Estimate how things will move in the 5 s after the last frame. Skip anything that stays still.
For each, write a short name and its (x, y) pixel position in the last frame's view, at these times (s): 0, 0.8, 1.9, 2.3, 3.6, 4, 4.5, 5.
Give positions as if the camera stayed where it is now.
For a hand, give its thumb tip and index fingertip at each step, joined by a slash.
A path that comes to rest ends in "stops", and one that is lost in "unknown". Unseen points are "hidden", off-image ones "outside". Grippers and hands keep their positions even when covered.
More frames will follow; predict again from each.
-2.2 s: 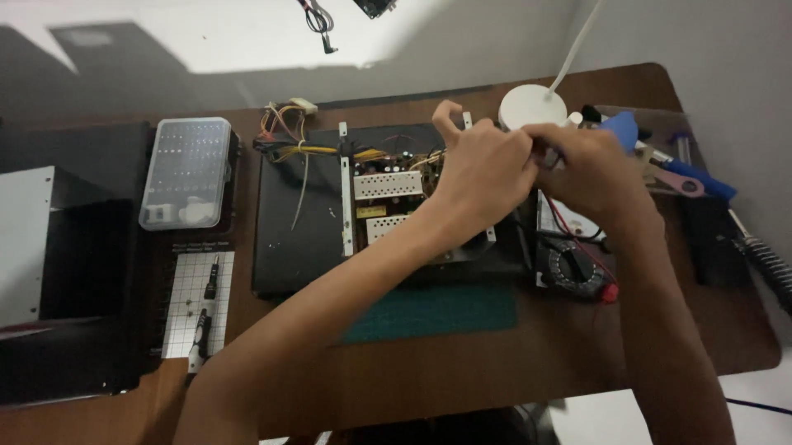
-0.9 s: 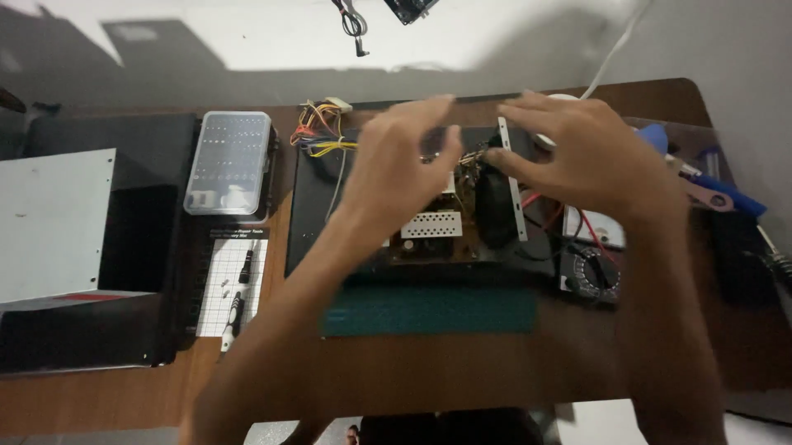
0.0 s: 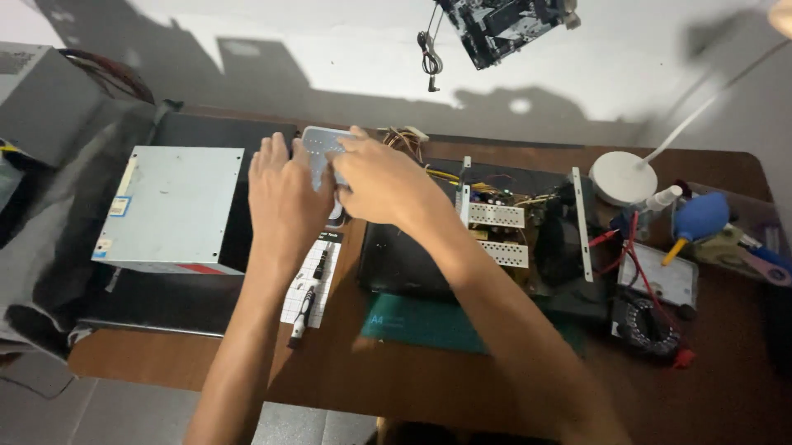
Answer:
grey metal power supply cover: (173, 206) (173, 206) (254, 165) (408, 137) (541, 193) (540, 192) (533, 192) (526, 203)
left hand: (328, 171)/(298, 143) (226, 187)/(180, 168) (195, 146)/(199, 147) (342, 108)/(350, 107) (502, 183)/(501, 179) (523, 178)/(495, 174) (494, 184)/(491, 133) (482, 135)/(489, 146)
right hand: (338, 194)/(337, 171) (236, 207)/(240, 189) (302, 142)/(308, 99) (534, 89)/(510, 70) (632, 163)/(615, 156) (635, 157)/(621, 188) (622, 160)/(613, 147) (629, 148)/(627, 140)

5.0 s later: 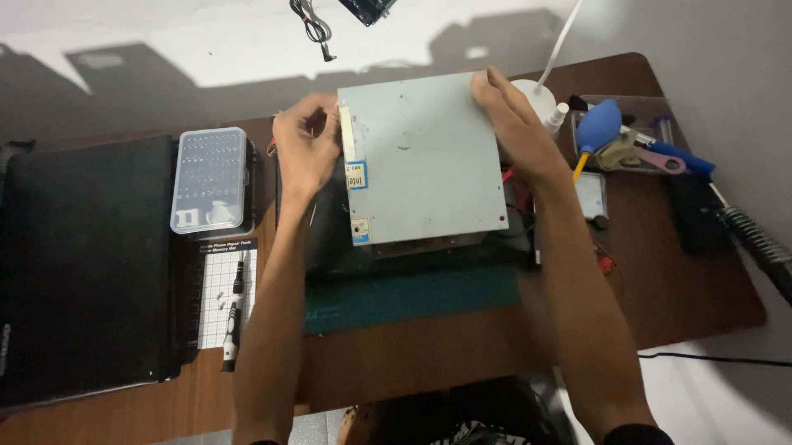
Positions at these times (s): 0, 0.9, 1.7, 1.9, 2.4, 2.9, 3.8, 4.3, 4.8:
grey metal power supply cover: (421, 158) (420, 155) (424, 153) (434, 150) (449, 148) (449, 148) (455, 141) stops
left hand: (340, 100)/(353, 110) (340, 102)/(355, 136) (344, 117)/(346, 120) (349, 112)/(351, 122) (363, 117)/(356, 129) (339, 100)/(361, 119) (351, 107)/(337, 126) (351, 109)/(370, 113) (366, 139)/(373, 129)
right hand: (478, 78)/(490, 69) (466, 111)/(477, 115) (460, 123)/(473, 125) (462, 126)/(473, 128) (473, 154)/(477, 154) (482, 161)/(482, 161) (476, 180)/(470, 178) (480, 181)/(472, 178) (478, 186)/(467, 183)

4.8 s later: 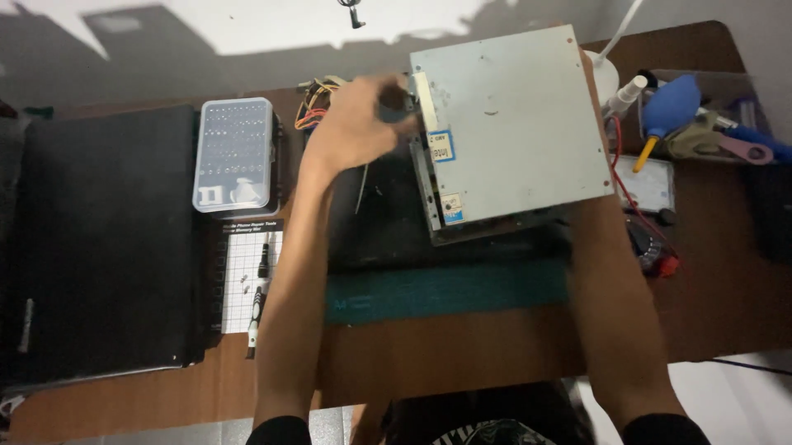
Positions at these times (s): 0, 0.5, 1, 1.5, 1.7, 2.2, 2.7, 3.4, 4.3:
grey metal power supply cover: (507, 124) (472, 120) (478, 123) (473, 127) (473, 127) (476, 136) (472, 146) stops
left hand: (418, 119)/(425, 107) (399, 98)/(405, 91) (386, 101)/(395, 100) (391, 103)/(390, 94) (393, 105)/(388, 94) (385, 111)/(397, 112) (392, 100)/(402, 99) (446, 112)/(420, 69) (444, 114)/(421, 78)
right hand: (524, 174)/(511, 170) (534, 179)/(518, 173) (540, 154)/(519, 146) (561, 72)/(520, 56) (573, 57)/(527, 38) (441, 40)/(434, 17) (408, 106)/(421, 73) (511, 37)/(503, 27) (553, 170)/(536, 78)

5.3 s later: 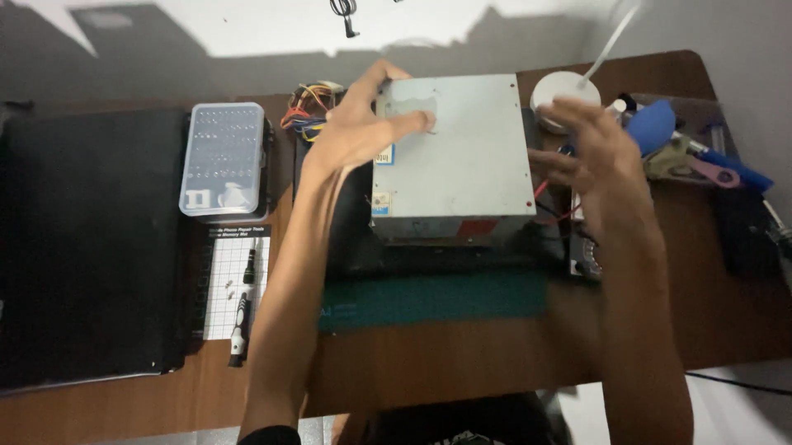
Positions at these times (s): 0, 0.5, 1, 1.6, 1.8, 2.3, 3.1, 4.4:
grey metal power supply cover: (452, 148) (452, 151) (451, 151) (443, 157) (442, 157) (442, 158) (439, 158) (434, 157)
left hand: (426, 124)/(409, 97) (430, 121)/(413, 93) (505, 239)/(532, 126) (444, 146)/(410, 71) (440, 139)/(414, 80) (417, 95)/(398, 80) (331, 80)/(383, 102) (306, 147)/(333, 89)
right hand: (580, 129)/(553, 104) (474, 106)/(491, 89) (484, 102)/(488, 77) (456, 98)/(496, 72) (461, 105)/(501, 73) (519, 95)/(498, 81) (489, 88)/(476, 82) (525, 82)/(483, 88)

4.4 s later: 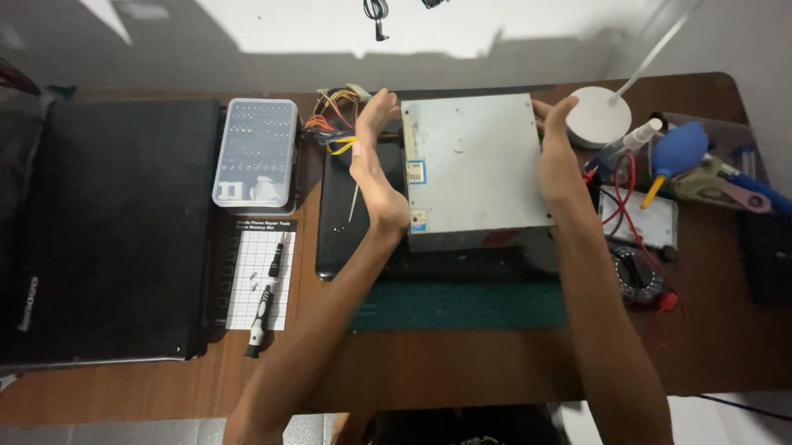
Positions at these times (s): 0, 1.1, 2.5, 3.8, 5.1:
grey metal power supply cover: (474, 164) (472, 162) (473, 163) (467, 179) (460, 181)
left hand: (354, 147)/(382, 92) (394, 169)/(414, 129) (530, 131)/(513, 84) (447, 91)/(443, 119) (361, 115)/(384, 123)
right hand: (572, 96)/(522, 98) (566, 105)/(516, 97) (591, 160)/(537, 122) (562, 84)/(509, 115) (379, 111)/(424, 129)

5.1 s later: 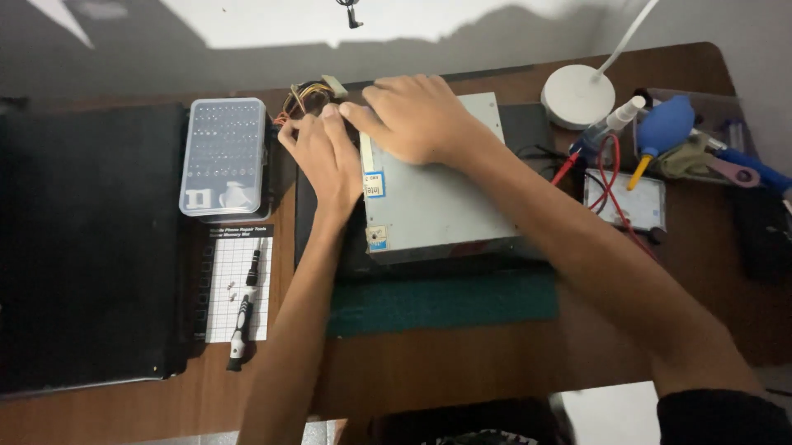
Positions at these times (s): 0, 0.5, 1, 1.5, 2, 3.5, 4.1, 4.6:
grey metal power supply cover: (439, 177) (440, 175) (442, 173) (442, 172) (444, 173) (463, 164) stops
left hand: (328, 113)/(356, 120) (312, 92)/(360, 112) (356, 132)/(378, 114) (351, 77)/(393, 116) (386, 100)/(391, 116) (557, 175)/(488, 97) (449, 168)/(405, 107) (251, 204)/(247, 191)
right hand: (348, 108)/(397, 124) (438, 45)/(448, 96) (497, 72)/(494, 117) (516, 78)/(497, 124) (485, 72)/(479, 112) (511, 100)/(514, 113) (449, 110)/(461, 73) (269, 206)/(251, 188)

